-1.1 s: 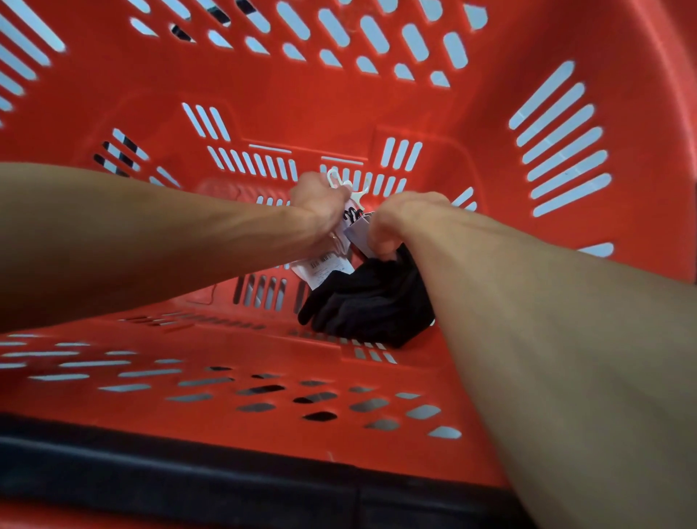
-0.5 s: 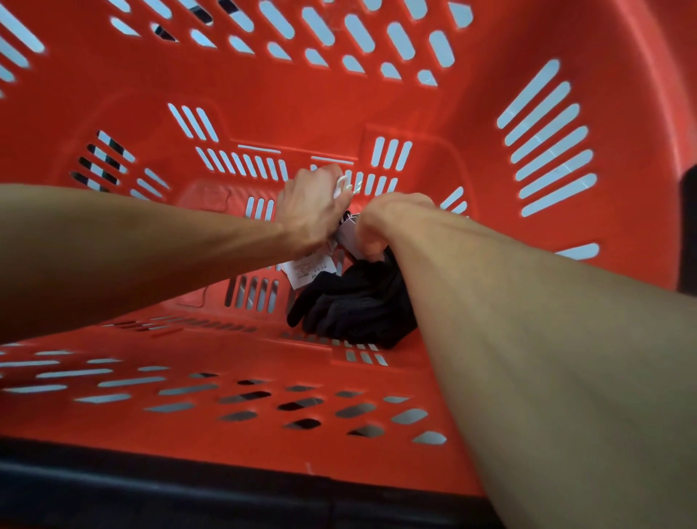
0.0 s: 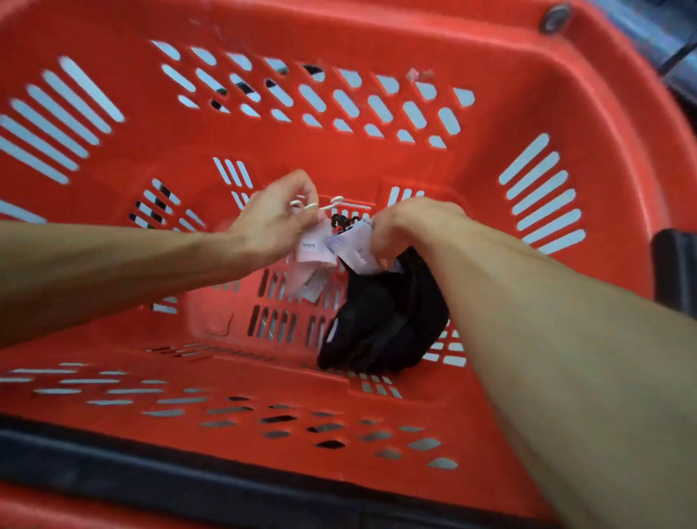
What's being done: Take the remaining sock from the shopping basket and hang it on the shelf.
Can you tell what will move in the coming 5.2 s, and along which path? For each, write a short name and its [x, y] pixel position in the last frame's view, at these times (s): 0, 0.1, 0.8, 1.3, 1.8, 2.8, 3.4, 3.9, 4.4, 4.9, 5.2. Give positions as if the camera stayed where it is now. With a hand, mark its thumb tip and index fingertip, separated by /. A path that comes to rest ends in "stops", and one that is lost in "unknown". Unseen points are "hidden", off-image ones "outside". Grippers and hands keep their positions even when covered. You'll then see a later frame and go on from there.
pink socks on white hanger: [313, 260] [294, 232] hidden hidden hidden hidden hidden hidden hidden hidden hidden
black socks with white card label: [381, 311] [387, 292] hidden hidden hidden hidden hidden hidden hidden hidden hidden
left hand: [323, 211]/[314, 212] [303, 183]/[295, 185] unknown
right hand: [380, 265]/[381, 259] [377, 244]/[373, 238] unknown

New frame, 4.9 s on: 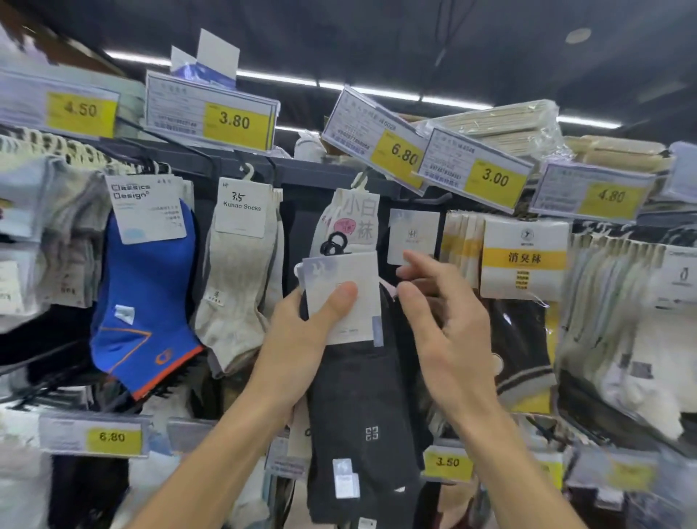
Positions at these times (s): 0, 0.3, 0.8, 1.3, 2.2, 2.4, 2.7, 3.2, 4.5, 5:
pink socks on white hanger: [298, 428] [315, 415] hidden hidden hidden hidden hidden [332, 331] [128, 400] outside
dark gray socks with white card label: [357, 398] [400, 398] [430, 438] [435, 301] [428, 243] [428, 243] [428, 243] [428, 243] hidden hidden
black socks with white card label: hidden [337, 397] [338, 400] [361, 404] [360, 403] [359, 404] [378, 399] [427, 343] [407, 301] [407, 301]
left hand: [356, 281]/[356, 278] [338, 269]/[381, 268] [355, 286]/[373, 275] [354, 292]/[378, 287] [355, 289]/[371, 282] [364, 288]/[375, 274] [351, 284]/[388, 286] [325, 286]/[335, 275] [148, 302]/[133, 289] outside
right hand: [399, 282]/[407, 245] [391, 306]/[404, 266] [431, 298]/[427, 277] [440, 234]/[434, 220] [427, 262]/[433, 231] [408, 283]/[409, 254] [408, 291]/[410, 265] [464, 243]/[469, 225] [174, 301]/[167, 297] outside

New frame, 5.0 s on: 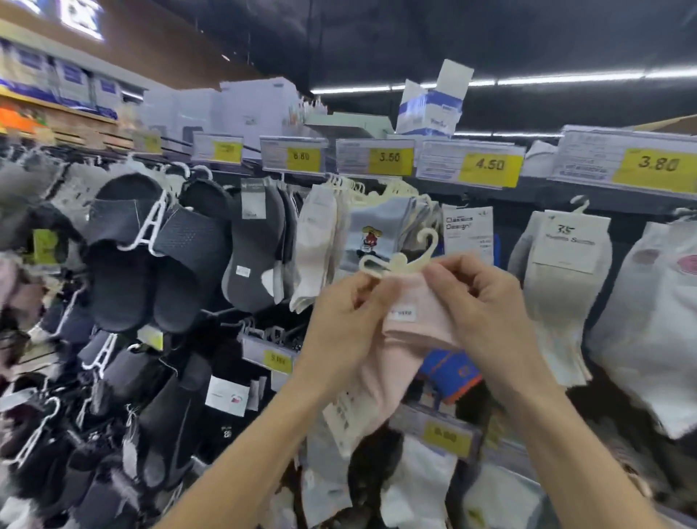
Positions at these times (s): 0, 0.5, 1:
pink socks on white hanger: [394, 344] [366, 264] [376, 250]
left hand: [399, 273]/[404, 292] [365, 241]/[363, 228] [367, 234]/[364, 225]
right hand: [425, 265]/[418, 280] [393, 215]/[380, 213] [393, 188]/[390, 193]

